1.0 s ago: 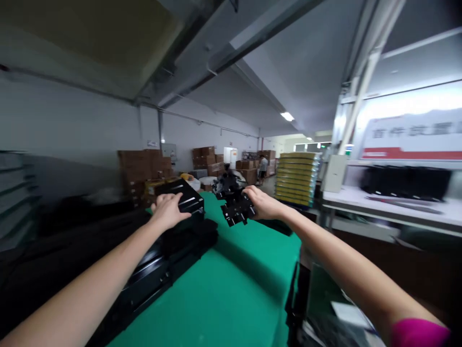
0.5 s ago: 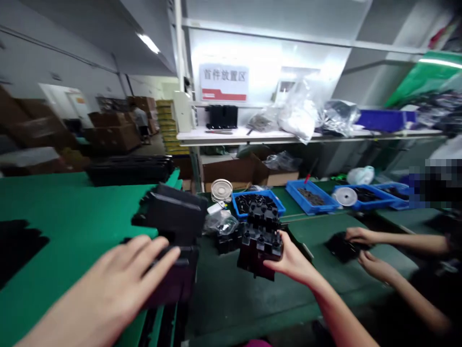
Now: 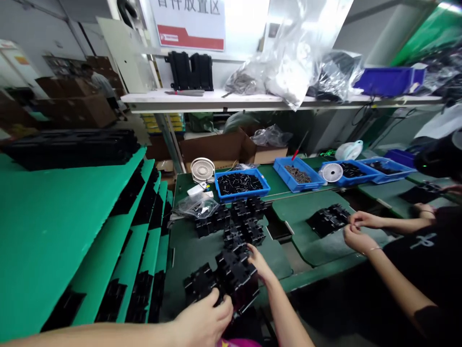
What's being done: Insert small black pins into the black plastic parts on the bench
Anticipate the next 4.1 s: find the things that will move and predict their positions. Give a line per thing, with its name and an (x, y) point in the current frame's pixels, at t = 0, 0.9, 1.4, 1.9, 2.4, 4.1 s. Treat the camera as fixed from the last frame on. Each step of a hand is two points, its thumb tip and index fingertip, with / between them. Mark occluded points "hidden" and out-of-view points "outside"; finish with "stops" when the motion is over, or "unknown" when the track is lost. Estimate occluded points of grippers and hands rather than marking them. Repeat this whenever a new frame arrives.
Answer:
black plastic part: (240, 260) (247, 230) (240, 237) (230, 244) (220, 242) (220, 242)
black plastic part: (202, 287) (250, 256) (242, 259) (242, 259) (242, 259) hidden
left hand: (225, 336)/(231, 321) (236, 251)/(235, 237) (219, 238)/(221, 237) (213, 252)/(209, 247) (226, 204)/(229, 201) (229, 179)/(231, 179)
right hand: (252, 251)/(248, 246) (275, 254)/(273, 244) (258, 233)/(256, 227) (248, 236)/(247, 229) (249, 186)/(249, 186) (250, 176)/(251, 174)

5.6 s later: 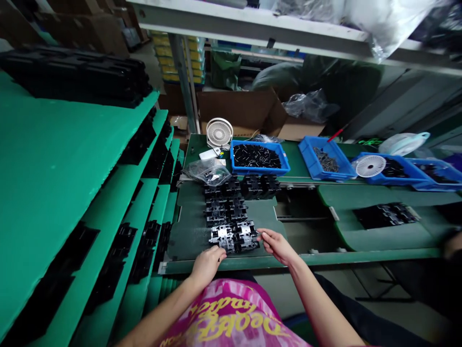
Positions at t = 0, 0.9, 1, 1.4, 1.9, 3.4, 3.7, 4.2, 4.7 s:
left hand: (227, 257)/(228, 257) (212, 248)/(213, 246) (211, 247)/(213, 247) (216, 244)/(216, 240) (225, 239)/(226, 236) (210, 245)/(210, 247) (204, 244)/(208, 249) (207, 245)/(209, 249) (216, 252)/(217, 263)
right hand: (263, 235)/(258, 231) (258, 231)/(255, 225) (261, 229)/(258, 223) (248, 224)/(248, 223) (249, 227)/(245, 222) (230, 232)/(220, 228) (219, 227)/(219, 225) (210, 243)/(207, 237) (216, 258)/(215, 256)

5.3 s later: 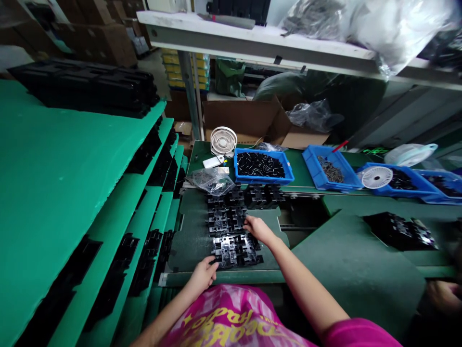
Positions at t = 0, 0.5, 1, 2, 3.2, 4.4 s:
black plastic part: (237, 251) (236, 251) (239, 254) (246, 259) (273, 222) (271, 220)
bunch of small black pins: (213, 262) hidden hidden hidden (228, 234) (219, 270)
left hand: (221, 262)/(216, 258) (222, 265)/(216, 257) (230, 268)/(225, 263) (230, 276)/(235, 268) (235, 225)/(237, 223) (229, 254)/(229, 259)
right hand: (245, 227)/(245, 226) (236, 271)/(221, 247) (236, 279)/(226, 252) (262, 286)/(249, 241) (276, 226)/(278, 229) (244, 217)/(245, 217)

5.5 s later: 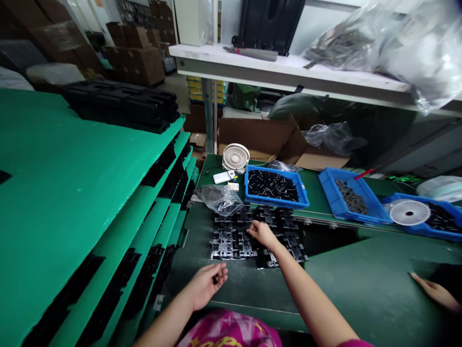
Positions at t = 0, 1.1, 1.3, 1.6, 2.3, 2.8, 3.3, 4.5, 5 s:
black plastic part: (233, 245) (234, 245) (233, 246) (235, 246) (234, 244) (229, 246) (231, 244) (270, 255) hidden
left hand: (223, 265)/(225, 265) (223, 228)/(220, 223) (214, 235)/(213, 233) (211, 238)/(215, 245) (220, 252)/(222, 249) (219, 260)/(220, 250) (212, 264)/(218, 252) (253, 296)/(264, 271) (19, 223)/(67, 176)
right hand: (248, 230)/(252, 231) (269, 193)/(269, 193) (264, 190)/(265, 189) (267, 187)/(267, 188) (239, 218)/(240, 218) (216, 245)/(217, 242) (235, 272)/(233, 244) (295, 279)/(280, 245) unknown

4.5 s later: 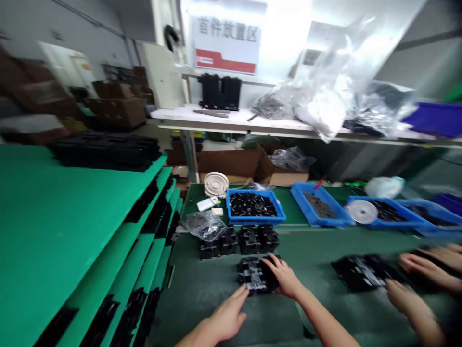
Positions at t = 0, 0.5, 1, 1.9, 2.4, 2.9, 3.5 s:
black plastic part: (258, 275) hidden hidden hidden (266, 266) stops
black plastic part: hidden hidden hidden hidden (158, 300) (208, 293) (212, 272)
black plastic part: hidden hidden hidden hidden hidden outside (169, 346)
left hand: (243, 321)/(251, 290) (63, 244)/(87, 214) unknown

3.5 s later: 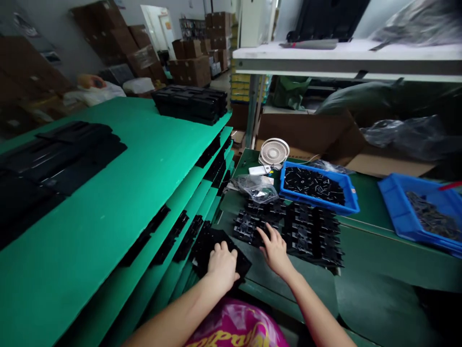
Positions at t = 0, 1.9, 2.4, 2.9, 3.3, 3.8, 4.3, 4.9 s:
black plastic part: (220, 258) hidden (247, 257) (255, 255) stops
bunch of small black pins: hidden hidden (321, 191) (303, 201) (279, 216) (267, 247) (228, 247) (235, 270)
right hand: (266, 246)/(259, 230) (319, 190)/(321, 188) (316, 182)/(315, 183) unknown

